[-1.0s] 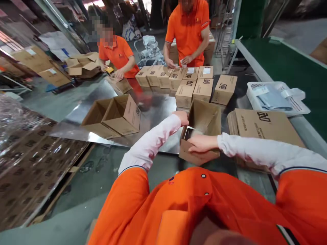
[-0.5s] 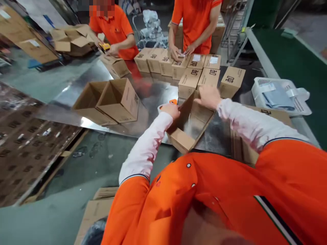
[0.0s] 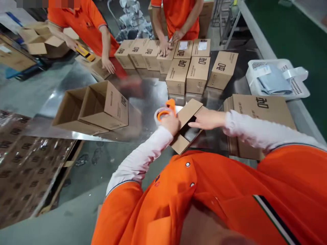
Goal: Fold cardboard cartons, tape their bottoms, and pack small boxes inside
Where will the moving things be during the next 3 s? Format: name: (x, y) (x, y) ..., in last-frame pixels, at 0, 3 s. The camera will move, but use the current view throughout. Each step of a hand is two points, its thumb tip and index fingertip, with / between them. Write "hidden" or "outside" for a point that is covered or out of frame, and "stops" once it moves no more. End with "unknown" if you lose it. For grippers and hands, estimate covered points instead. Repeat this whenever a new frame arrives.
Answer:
orange tape dispenser: (166, 112) (155, 168)
left hand: (180, 123)/(177, 120) (152, 181)/(156, 163)

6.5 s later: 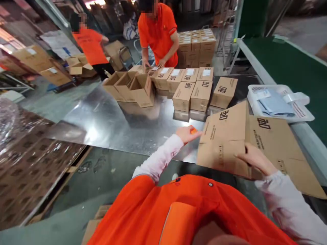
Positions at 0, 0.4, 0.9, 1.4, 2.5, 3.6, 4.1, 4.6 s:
orange tape dispenser: (193, 131) (173, 115) (161, 119) hidden (165, 127) (188, 124) (200, 122) (198, 127)
brown cardboard carton: (225, 140) (191, 134) (185, 133) (190, 136) (194, 134) (197, 133) (197, 135) (196, 138)
left hand: (202, 134)/(194, 133) (183, 128)/(180, 125) (170, 126)/(170, 125) unknown
right hand: (236, 153)/(238, 149) (186, 154)/(184, 153) (190, 120)/(196, 116) (185, 155)/(183, 137) (172, 161)/(175, 139) (176, 155)/(159, 155) unknown

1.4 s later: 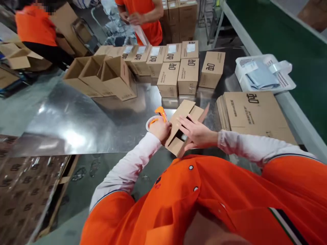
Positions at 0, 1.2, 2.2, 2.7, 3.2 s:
orange tape dispenser: hidden (157, 120) (181, 113) (194, 109) (192, 114)
right hand: (183, 147)/(178, 128) (171, 154)/(169, 131) (173, 149)/(155, 152) unknown

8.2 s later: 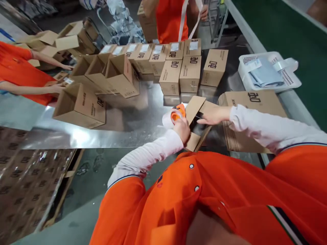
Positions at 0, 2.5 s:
orange tape dispenser: (175, 116) (202, 89)
brown cardboard carton: (198, 122) (189, 118)
left hand: (184, 126)/(180, 122) (207, 83)/(204, 86)
right hand: (195, 132)/(202, 129) (174, 139)/(172, 118)

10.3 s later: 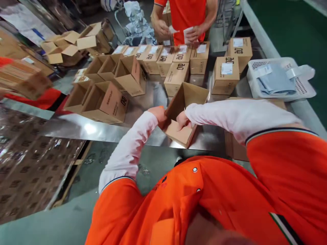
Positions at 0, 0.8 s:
brown cardboard carton: (186, 114) (191, 124)
left hand: (166, 118)/(165, 117) (173, 123)/(170, 123)

